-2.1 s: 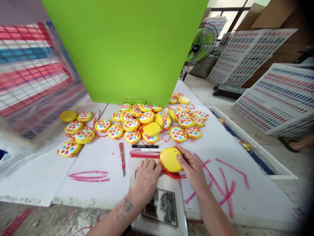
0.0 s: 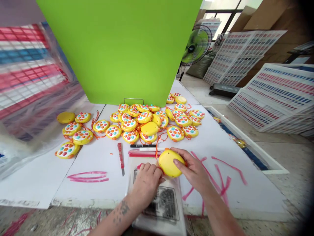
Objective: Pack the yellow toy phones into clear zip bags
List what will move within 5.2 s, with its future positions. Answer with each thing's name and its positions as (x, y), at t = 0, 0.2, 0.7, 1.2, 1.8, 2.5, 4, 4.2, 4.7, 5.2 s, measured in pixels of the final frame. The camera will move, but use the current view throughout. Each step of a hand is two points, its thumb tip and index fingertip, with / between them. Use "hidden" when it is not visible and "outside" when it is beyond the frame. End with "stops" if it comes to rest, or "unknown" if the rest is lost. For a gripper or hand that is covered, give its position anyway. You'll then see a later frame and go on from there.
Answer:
yellow toy phone: (171, 163) (168, 170) (164, 182) (164, 199) (167, 190) (168, 196) (168, 192) stops
clear zip bag: (158, 199) (158, 199) (160, 198) (164, 192) (166, 187) (167, 193) (167, 191) stops
left hand: (161, 179)/(159, 176) (165, 182)/(161, 171) (161, 176)/(161, 177) (161, 172)/(161, 171) (157, 165)/(157, 173) (161, 174)/(165, 173) (157, 168)/(158, 170) (157, 167)/(158, 164) (155, 168)/(158, 167) (151, 172)/(153, 174)
right hand: (174, 159)/(171, 149) (170, 164)/(164, 156) (178, 159)/(173, 156) (178, 162)/(172, 153) (171, 170)/(163, 158) (164, 170)/(156, 160) (176, 169)/(171, 166) (182, 170)/(176, 165) (184, 172)/(177, 170) (186, 174)/(184, 181)

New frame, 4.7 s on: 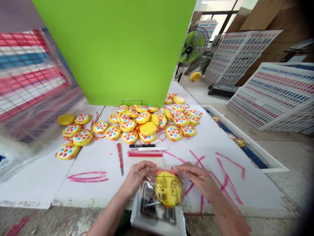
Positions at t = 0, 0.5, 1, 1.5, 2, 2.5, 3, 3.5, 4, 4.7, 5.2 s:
yellow toy phone: (168, 188) (167, 189) (167, 188) (167, 188) (167, 188) (167, 188) (168, 188) (168, 188) (168, 187) (174, 180) (235, 104)
clear zip bag: (167, 187) (165, 188) (165, 188) (166, 188) (166, 188) (166, 187) (166, 187) (167, 187) (167, 187) (173, 179) (239, 103)
left hand: (154, 167)/(156, 167) (149, 171)/(152, 173) (149, 170)/(152, 174) (150, 170)/(153, 173) (153, 169)/(153, 173) (153, 169)/(153, 173) (153, 168)/(154, 173) (153, 168)/(155, 173) (155, 169)/(155, 173) (150, 167)/(149, 158) (159, 176)/(157, 173)
right hand: (183, 171)/(175, 169) (184, 172)/(182, 180) (183, 173)/(181, 179) (183, 173)/(178, 176) (183, 173)/(178, 175) (183, 173)/(177, 174) (182, 173)/(178, 174) (181, 172)/(177, 174) (182, 169)/(177, 171) (188, 161)/(183, 156) (222, 125)/(230, 118)

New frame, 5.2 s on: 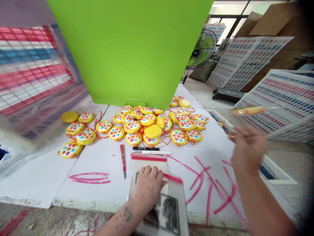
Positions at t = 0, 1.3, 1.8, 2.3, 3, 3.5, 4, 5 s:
yellow toy phone: (187, 125) (175, 169) (167, 185) (167, 186) (169, 203) (174, 209) (176, 202) (174, 202)
clear zip bag: (159, 205) (162, 207) (163, 207) (164, 207) (170, 202) (172, 200) (175, 195) (173, 198)
left hand: (163, 182)/(160, 178) (167, 183)/(164, 184) (166, 182)/(165, 182) (165, 181)/(166, 182) (165, 180)/(163, 183) (161, 177)/(161, 168) (162, 174)/(164, 169) (162, 174)/(166, 180)
right hand: (232, 133)/(241, 125) (181, 165)/(178, 154) (171, 173)/(163, 167) (177, 177)/(170, 170) (183, 172)/(177, 163) (187, 171)/(182, 163) (191, 172)/(186, 164) (167, 170)/(160, 164)

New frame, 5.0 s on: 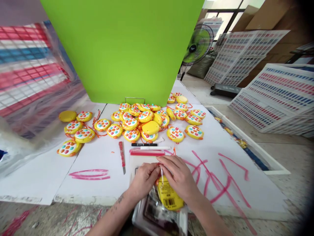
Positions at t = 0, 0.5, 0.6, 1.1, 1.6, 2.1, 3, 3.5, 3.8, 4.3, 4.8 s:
yellow toy phone: (176, 134) (176, 134) (176, 134) (176, 134) (176, 134) (176, 134) (199, 149) (188, 149) (187, 148) (187, 150) (171, 160)
left hand: (159, 168)/(164, 173) (159, 168)/(162, 175) (158, 168)/(162, 175) (158, 168)/(159, 178) (158, 168)/(159, 177) (161, 168)/(164, 176) (159, 168)/(165, 167) (159, 168)/(165, 167) (159, 168)/(165, 167) (159, 168)/(165, 167) (158, 169)/(161, 160)
right hand: (164, 164)/(157, 158) (163, 166)/(155, 160) (163, 166)/(155, 160) (163, 166)/(154, 162) (164, 166)/(155, 163) (166, 165)/(162, 169) (210, 156)/(211, 152) (186, 153)/(190, 143) (182, 153)/(189, 144) (187, 154)/(188, 145) (177, 165)/(172, 154)

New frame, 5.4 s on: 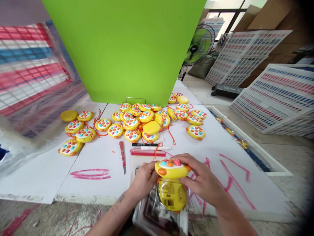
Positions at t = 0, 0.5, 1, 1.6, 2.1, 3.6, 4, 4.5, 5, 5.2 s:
yellow toy phone: (172, 169) (173, 160) (181, 164) (182, 155) (180, 155) (176, 158) (176, 157) (175, 158) stops
right hand: (180, 174)/(174, 161) (177, 168)/(176, 157) (186, 170)/(185, 157) (184, 161)/(184, 151) (182, 162)/(182, 152) (177, 165)/(177, 154) stops

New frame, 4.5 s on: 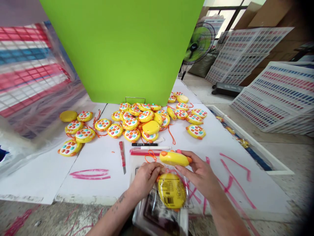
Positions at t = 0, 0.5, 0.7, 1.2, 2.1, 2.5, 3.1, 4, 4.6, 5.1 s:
yellow toy phone: (172, 191) (171, 191) (172, 191) (172, 191) (172, 190) (170, 186) (169, 185) (175, 185) (173, 183) (172, 183)
clear zip bag: (173, 189) (172, 189) (173, 189) (173, 189) (172, 188) (171, 184) (170, 179) (176, 178) (174, 179) (173, 179)
yellow toy phone: (175, 158) (174, 158) (173, 159) (171, 159) (180, 157) (181, 155) (189, 142) (184, 147) stops
left hand: (159, 167)/(165, 170) (159, 168)/(164, 170) (159, 168)/(165, 171) (159, 168)/(164, 172) (159, 167)/(164, 168) (157, 164)/(162, 164) (156, 163)/(161, 165) (158, 168)/(164, 164) (159, 169)/(164, 170) (157, 167)/(161, 164)
right hand: (177, 165)/(177, 153) (177, 166)/(176, 154) (176, 166)/(176, 154) (174, 166)/(174, 155) (185, 161)/(183, 151) (186, 158)/(185, 147) (194, 144)/(195, 136) (187, 159)/(184, 156) (186, 174)/(190, 180) (192, 159)/(186, 159)

